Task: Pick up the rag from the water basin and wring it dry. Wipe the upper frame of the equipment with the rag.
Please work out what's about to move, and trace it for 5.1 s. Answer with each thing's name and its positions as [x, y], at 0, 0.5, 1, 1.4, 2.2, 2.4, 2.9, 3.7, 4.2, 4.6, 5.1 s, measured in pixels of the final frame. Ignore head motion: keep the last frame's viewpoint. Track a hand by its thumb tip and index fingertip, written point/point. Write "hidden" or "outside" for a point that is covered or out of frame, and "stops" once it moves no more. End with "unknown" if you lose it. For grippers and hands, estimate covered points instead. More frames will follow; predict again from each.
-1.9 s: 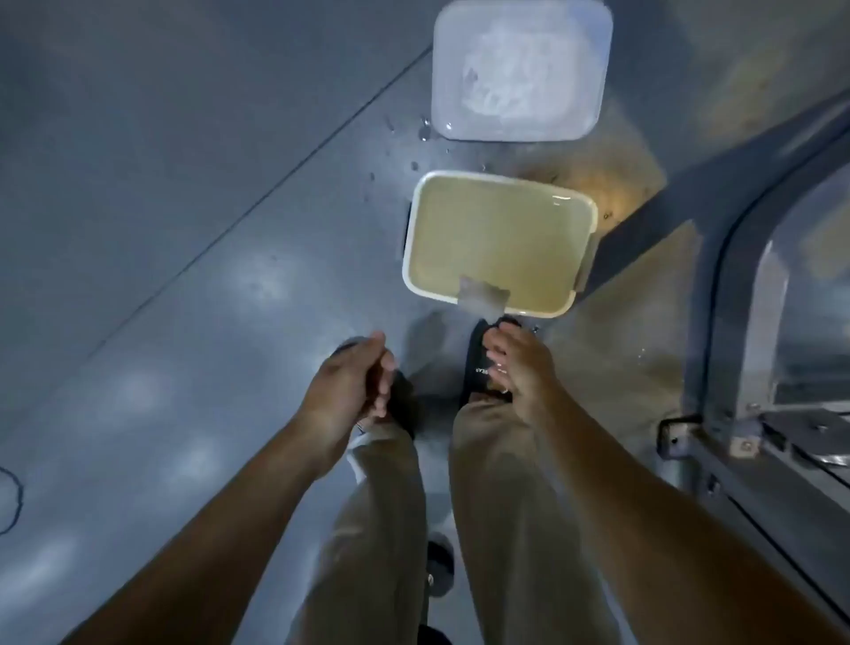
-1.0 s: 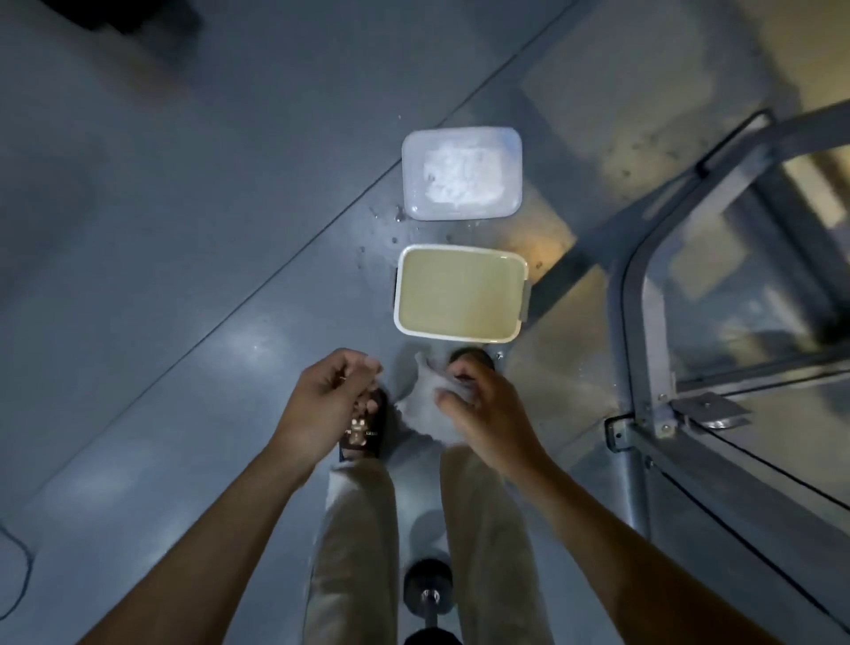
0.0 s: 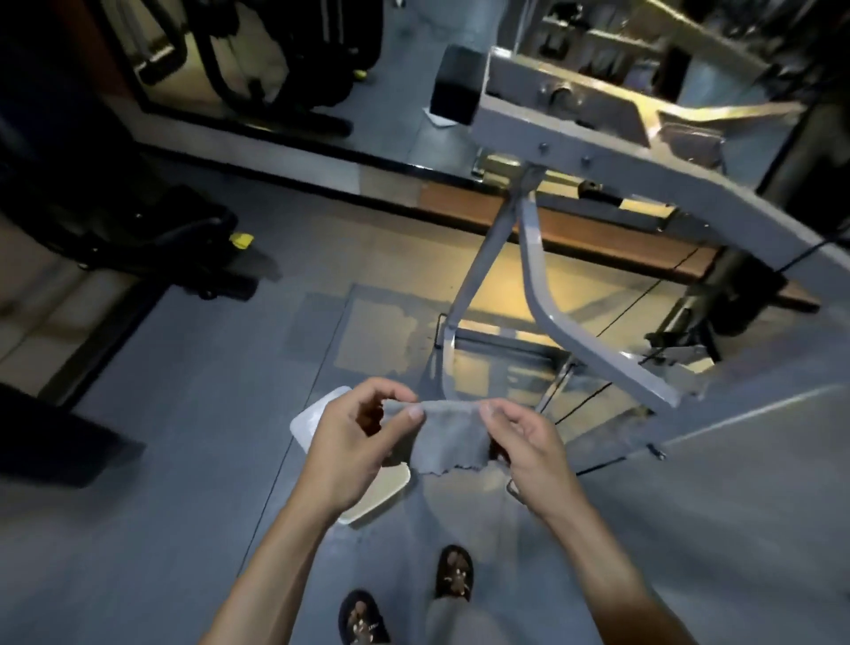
small gray rag: [444, 438] [676, 524] outside outside outside outside outside outside outside outside outside
left hand: [425, 409]/[415, 408] [638, 502]/[678, 468] outside outside outside outside outside outside outside outside outside
right hand: [477, 401]/[462, 413] [725, 449]/[700, 451] outside outside outside outside outside outside outside outside outside

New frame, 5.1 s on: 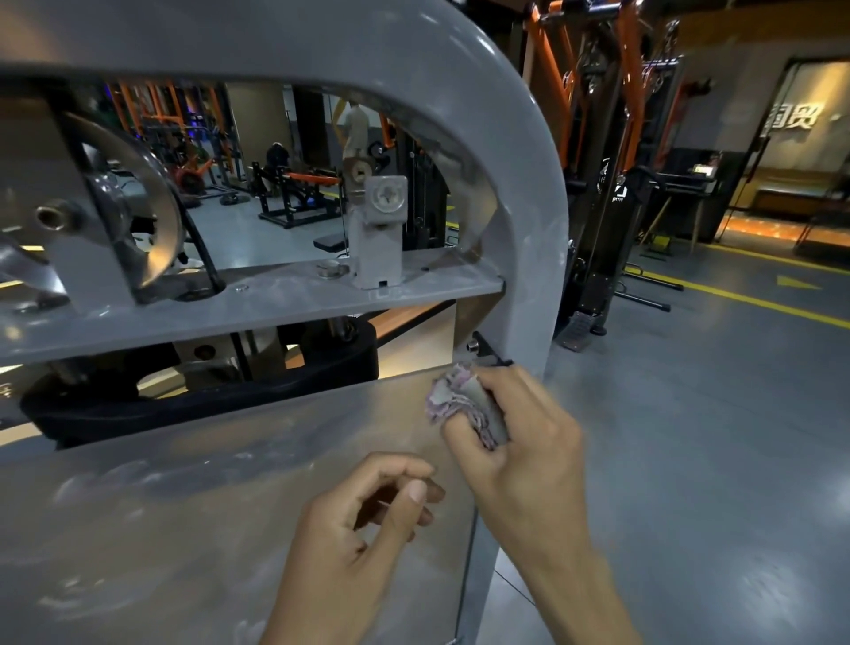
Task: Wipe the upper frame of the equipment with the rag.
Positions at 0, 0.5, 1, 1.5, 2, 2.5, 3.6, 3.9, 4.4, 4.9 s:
small gray rag: [466, 403] [526, 418] [516, 412] [485, 425] [522, 412] [480, 386] [476, 370] [421, 386] [345, 404] [285, 416]
left hand: [424, 492]/[433, 476] [395, 509]/[404, 497] [408, 519]/[420, 498] [404, 523]/[412, 507] [390, 513]/[401, 496] [361, 491]/[384, 483] [326, 504]/[350, 491] [318, 511]/[345, 496] [262, 534]/[290, 508] [199, 540]/[230, 508]
right hand: [459, 404]/[462, 394] [503, 422]/[514, 412] [515, 397]/[516, 408] [482, 424]/[482, 420] [501, 416]/[513, 405] [475, 398]/[475, 365] [462, 373]/[452, 364] [421, 389]/[418, 393] [337, 410]/[334, 402] [279, 428]/[287, 432]

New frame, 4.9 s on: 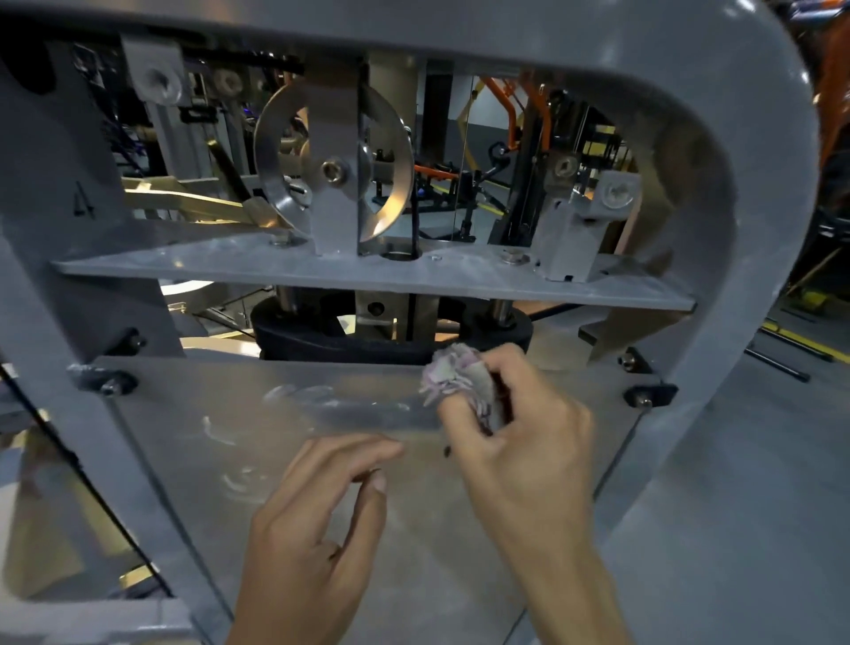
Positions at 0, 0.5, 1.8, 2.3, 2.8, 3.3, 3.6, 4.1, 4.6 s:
small gray rag: [461, 382] [442, 382] [404, 346] [408, 356] [382, 346] [355, 343] [362, 347] [363, 340] [338, 343]
left hand: [375, 468]/[399, 449] [323, 468]/[352, 442] [205, 452]/[237, 433] [148, 454]/[175, 428] [121, 459]/[157, 434] [91, 455]/[134, 435] [122, 458]/[142, 439] [81, 466]/[117, 440] [64, 470]/[104, 429]
right hand: [452, 391]/[462, 396] [440, 383]/[441, 383] [408, 342]/[404, 362] [409, 360]/[395, 383] [404, 367]/[374, 367] [363, 359]/[353, 371] [370, 362]/[357, 382] [357, 342]/[354, 371] [339, 342]/[331, 369]

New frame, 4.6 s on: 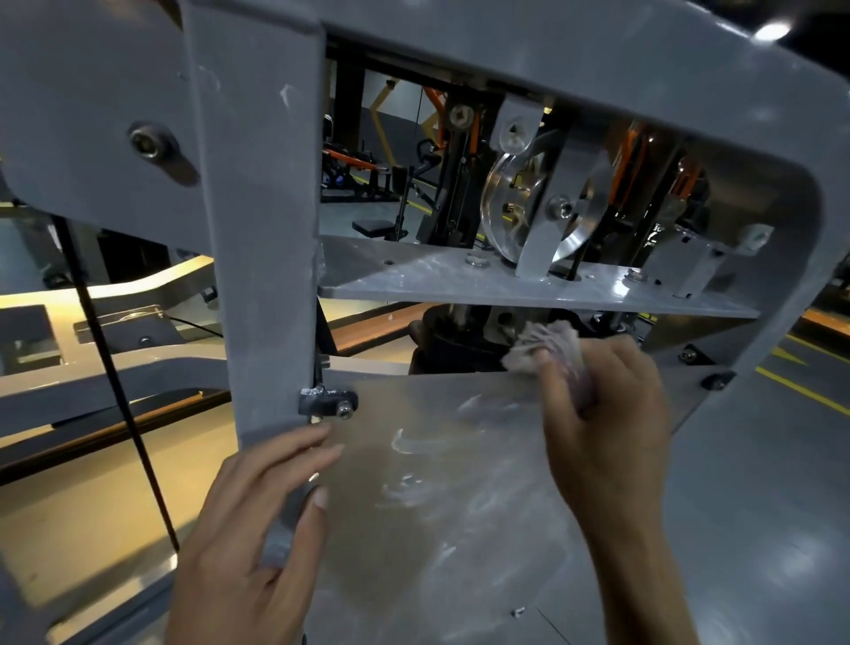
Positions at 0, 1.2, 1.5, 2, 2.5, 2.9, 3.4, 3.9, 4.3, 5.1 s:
small gray rag: [549, 354] [338, 394] [425, 386] [373, 423] [346, 402] [412, 384] [320, 386] [372, 409] [302, 460] [317, 438]
left hand: [325, 495]/[341, 450] [316, 507]/[341, 473] [320, 503]/[342, 471] [310, 509]/[336, 477] [317, 512]/[339, 479] [321, 552]/[346, 530] [308, 558]/[332, 547] [296, 559]/[324, 554] [248, 571]/[291, 566] [248, 558]/[291, 562]
right hand: [546, 352]/[547, 376] [352, 396]/[327, 375] [421, 393]/[397, 372] [373, 434]/[355, 410] [349, 410]/[324, 397] [389, 392]/[375, 409] [319, 361]/[338, 406] [360, 417]/[355, 411] [290, 461]/[311, 444] [304, 451]/[320, 412]

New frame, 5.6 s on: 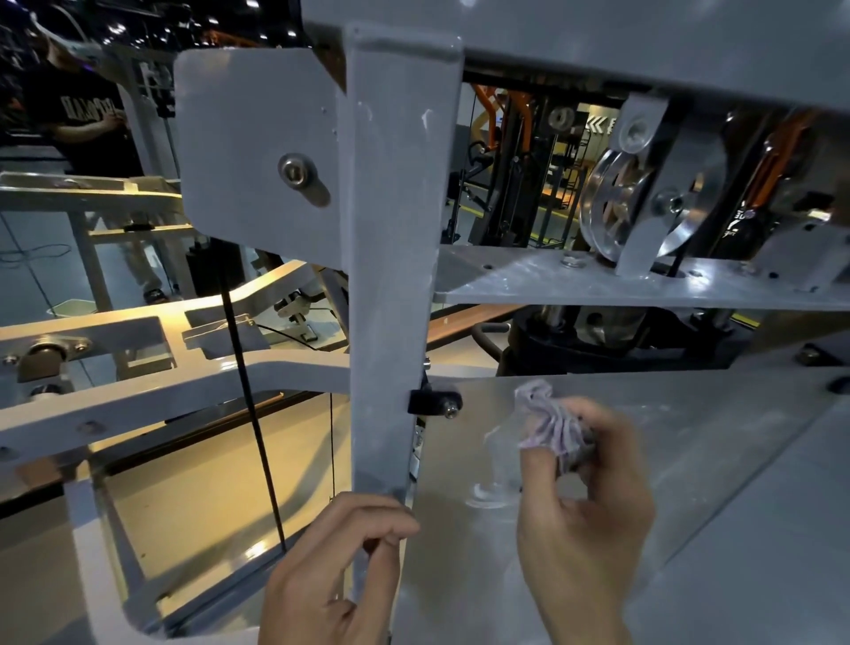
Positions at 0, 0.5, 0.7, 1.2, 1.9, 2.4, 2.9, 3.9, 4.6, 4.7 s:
small gray rag: [539, 430] [477, 408] [464, 410] [476, 415] [448, 428] [544, 448] [415, 430] [494, 404] [553, 403] [548, 422]
left hand: [393, 537]/[428, 532] [389, 532]/[418, 535] [402, 527]/[430, 536] [420, 552]/[446, 554] [392, 545]/[418, 553] [385, 537]/[413, 537] [381, 539]/[407, 547] [398, 539]/[422, 541] [405, 520]/[433, 513] [418, 513]/[440, 497]
right hand: [533, 428]/[549, 422] [500, 426]/[462, 386] [499, 433]/[453, 390] [488, 429]/[455, 396] [441, 434]/[449, 422] [529, 441]/[544, 424] [426, 443]/[408, 411] [478, 409]/[490, 386] [559, 389]/[563, 390] [575, 395]/[560, 409]

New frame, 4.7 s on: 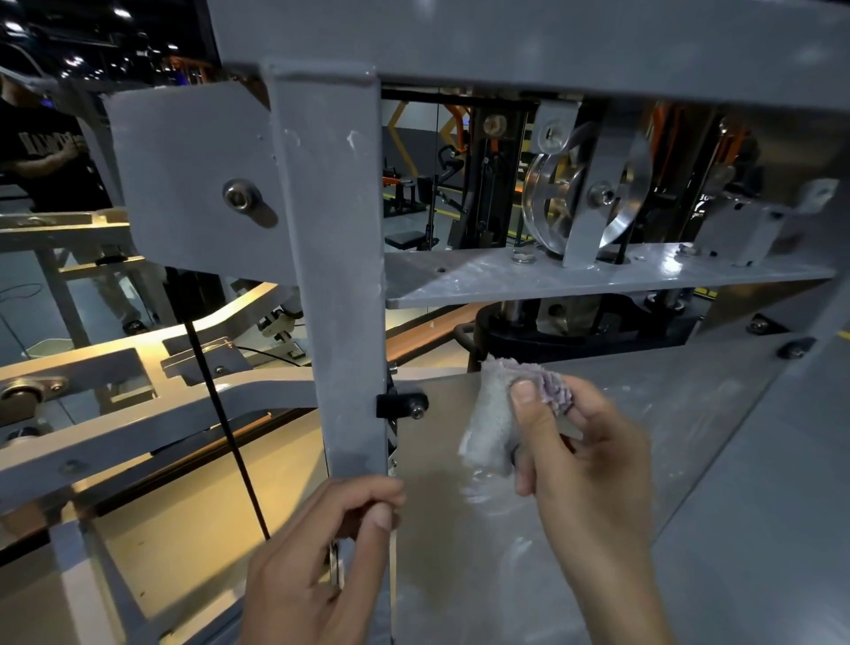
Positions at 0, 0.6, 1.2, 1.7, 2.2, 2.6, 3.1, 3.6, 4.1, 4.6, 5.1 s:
small gray rag: [506, 411] [480, 481] [475, 485] [464, 391] [491, 388] [527, 384] [557, 389] [604, 397] [655, 380] [695, 378] [733, 375]
left hand: [388, 511]/[408, 493] [479, 488]/[480, 475] [446, 493]/[452, 448] [420, 479]/[422, 442] [423, 478]/[425, 442] [423, 495]/[427, 446] [429, 495]/[425, 442] [432, 496]/[426, 443] [447, 492]/[446, 447] [533, 466]/[534, 439] [595, 445]/[591, 422]
right hand: [528, 383]/[516, 398] [498, 440]/[484, 461] [456, 526]/[481, 465] [446, 399]/[473, 372] [482, 399]/[504, 370] [512, 392]/[535, 361] [542, 394]/[563, 369] [582, 402]/[611, 378] [636, 383]/[666, 365] [681, 377]/[711, 359] [727, 380]/[739, 365]

